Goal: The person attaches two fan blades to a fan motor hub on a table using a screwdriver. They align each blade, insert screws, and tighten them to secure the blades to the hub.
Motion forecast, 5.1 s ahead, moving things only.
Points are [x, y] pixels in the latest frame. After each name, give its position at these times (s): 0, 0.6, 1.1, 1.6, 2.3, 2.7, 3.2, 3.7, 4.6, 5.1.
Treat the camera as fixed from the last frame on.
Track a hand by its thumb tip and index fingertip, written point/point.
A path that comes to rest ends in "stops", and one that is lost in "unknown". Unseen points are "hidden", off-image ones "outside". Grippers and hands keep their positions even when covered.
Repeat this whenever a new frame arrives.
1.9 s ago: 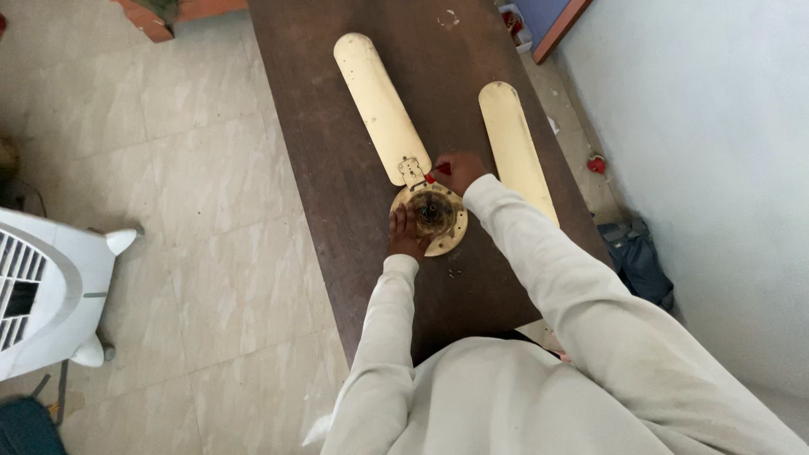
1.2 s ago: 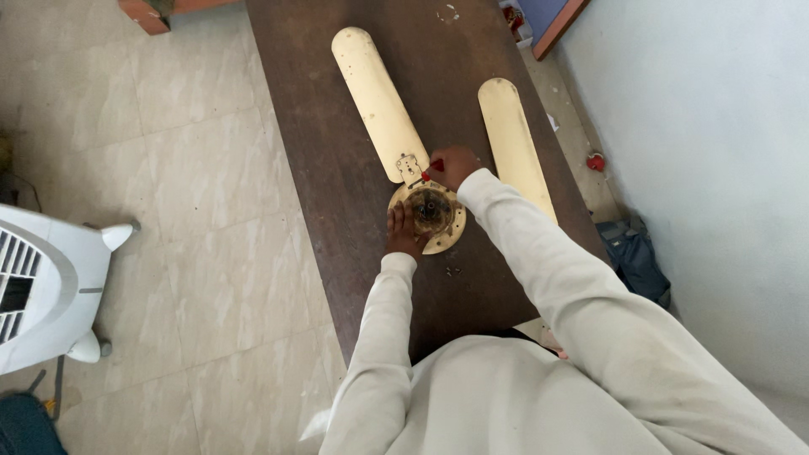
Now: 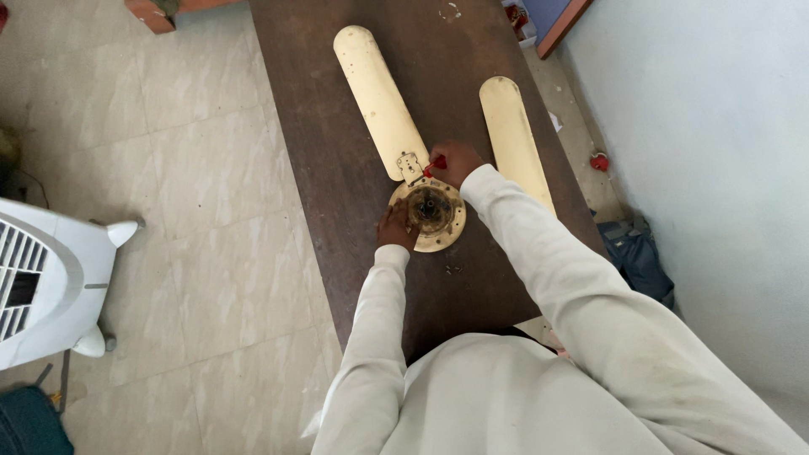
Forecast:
red-handled screwdriver: [435, 166] [427, 166] [409, 154] [392, 141] [404, 146] stops
left hand: [417, 227]/[405, 198] [415, 224]/[405, 198] [416, 151]/[403, 147] [408, 146]/[399, 133] [414, 153]/[405, 140] [417, 161]/[403, 143] [418, 156]/[401, 137] [412, 151]/[392, 136] [418, 155]/[404, 144] [417, 161]/[403, 143]
right hand: [432, 172]/[435, 161] [417, 173]/[428, 165] [381, 135]/[408, 132] [390, 140]/[409, 137] [397, 137]/[417, 129] [400, 153]/[418, 139] [406, 149]/[409, 140] [409, 149]/[401, 147] [398, 147]/[421, 138] [399, 154]/[415, 142]

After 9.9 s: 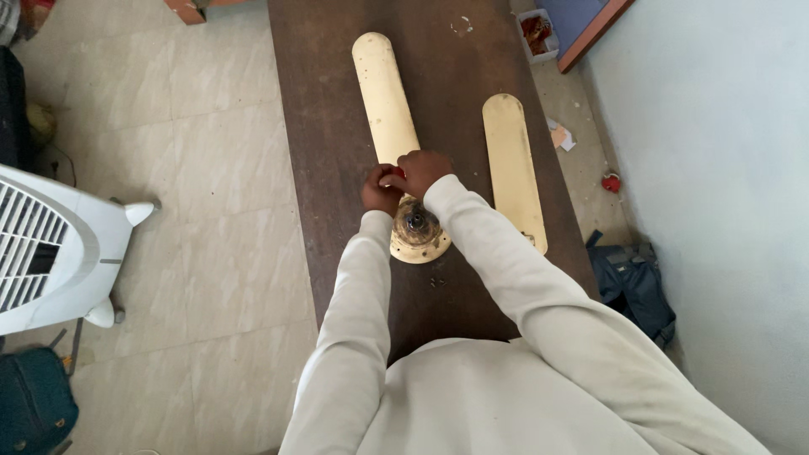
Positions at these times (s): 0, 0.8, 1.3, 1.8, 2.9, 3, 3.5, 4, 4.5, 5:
right hand: [387, 185]/[409, 174] [399, 177]/[388, 162] [392, 184]/[387, 169] [394, 170]/[411, 161] [391, 178]/[408, 164] [397, 179]/[398, 161] [387, 182]/[407, 172] [397, 178]/[400, 172] [395, 177]/[391, 155] [393, 170]/[399, 171]

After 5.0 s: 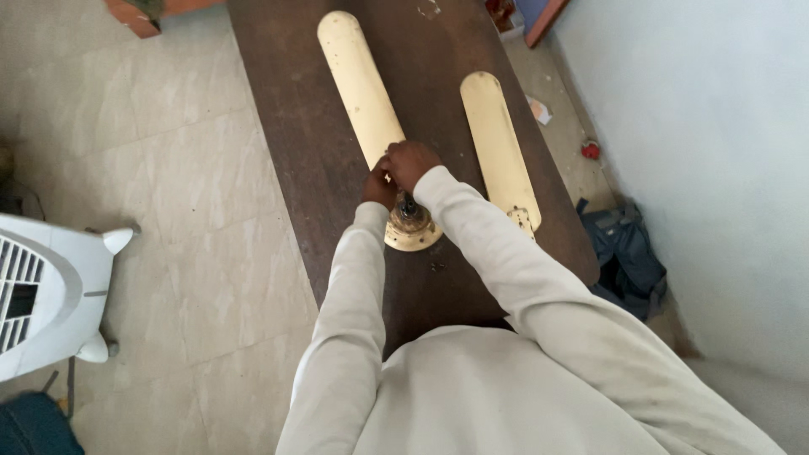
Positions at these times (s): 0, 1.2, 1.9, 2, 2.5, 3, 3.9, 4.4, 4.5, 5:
red-handled screwdriver: [387, 167] [465, 237] [469, 233] [461, 232] [426, 216] [394, 219] [415, 156] [443, 150] [448, 157] [457, 186]
cream fan blade: [499, 152] [504, 151] [497, 157] [497, 155] [479, 137] [473, 162] [480, 165] [504, 171] [511, 182] [525, 205]
left hand: [394, 175]/[391, 157] [476, 243]/[473, 232] [480, 241]/[469, 228] [478, 237]/[464, 226] [440, 225]/[429, 205] [407, 231]/[406, 204] [408, 174]/[425, 163] [429, 161]/[453, 158] [436, 168]/[459, 164] [447, 195]/[471, 185]
right hand: [385, 162]/[392, 162] [512, 232]/[527, 219] [496, 230]/[499, 228] [496, 226]/[496, 225] [463, 226]/[465, 221] [427, 242]/[429, 242] [410, 207]/[409, 207] [425, 190]/[426, 191] [430, 195]/[431, 196] [440, 207]/[440, 211]

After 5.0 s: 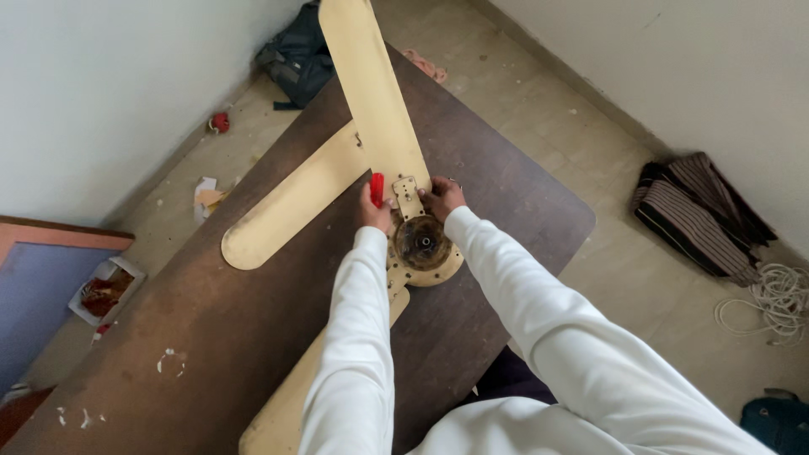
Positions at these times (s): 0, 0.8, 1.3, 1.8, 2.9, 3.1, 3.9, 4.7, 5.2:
red-handled screwdriver: [377, 192] [381, 239] [381, 249] [380, 255] [378, 254] [378, 253] [454, 214] [437, 217] [361, 265]
cream fan blade: [375, 97] [377, 156] [378, 167] [373, 177] [374, 184] [376, 183] stops
small metal screw: hidden hidden hidden hidden hidden hidden hidden [472, 192] [444, 247]
left hand: [392, 196]/[366, 179] [397, 246]/[373, 232] [397, 255]/[370, 238] [395, 261]/[375, 242] [394, 262]/[371, 243] [394, 261]/[373, 241] [458, 225]/[445, 216] [453, 217]/[433, 205] [382, 261]/[365, 260]
right hand: [418, 189]/[420, 188] [426, 232]/[424, 230] [424, 247]/[423, 243] [423, 250]/[425, 246] [422, 253]/[426, 244] [424, 254]/[428, 249] [483, 189]/[484, 177] [471, 193]/[469, 189] [441, 247]/[439, 246]

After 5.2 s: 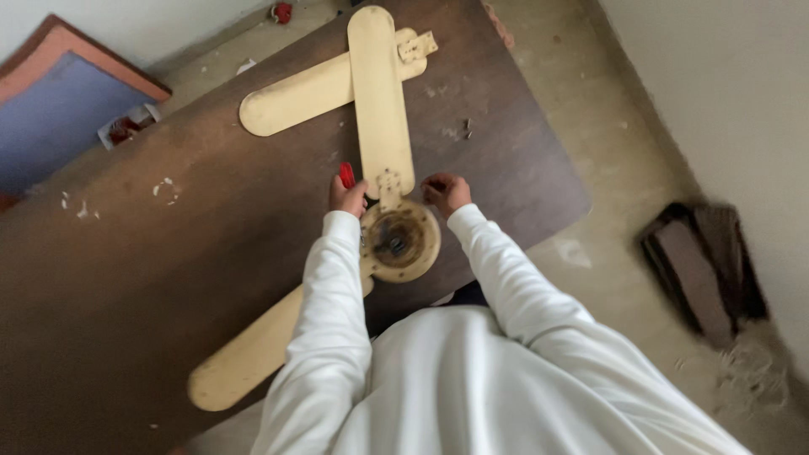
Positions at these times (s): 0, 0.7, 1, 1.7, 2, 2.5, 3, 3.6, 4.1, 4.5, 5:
red-handled screwdriver: [348, 178] [350, 180] [354, 185] [357, 184] [361, 182] [364, 178] [366, 180] [361, 183] [362, 163] [382, 180] [384, 183]
cream fan blade: [382, 104] [368, 105] [370, 102] [363, 103] [367, 102] [368, 102] [370, 102] [370, 105] stops
small metal screw: [427, 185] [409, 182] [379, 175] [397, 188] [396, 193] hidden hidden hidden hidden hidden hidden
left hand: [367, 180]/[353, 176] [367, 179]/[356, 185] [371, 185]/[357, 188] [383, 196]/[358, 182] [386, 195]/[359, 175] [388, 193]/[362, 175] [389, 194]/[362, 174] [387, 195]/[364, 183] [367, 167]/[362, 151] [397, 185]/[383, 166] [398, 187]/[390, 166]
right hand: [423, 183]/[423, 182] [408, 186]/[410, 181] [385, 188]/[380, 177] [397, 194]/[400, 186] [397, 198]/[396, 190] [400, 199]/[401, 197] [398, 196]/[400, 198] [397, 197]/[401, 194] [400, 185]/[400, 178] [399, 188]/[395, 179] [399, 189]/[393, 180]

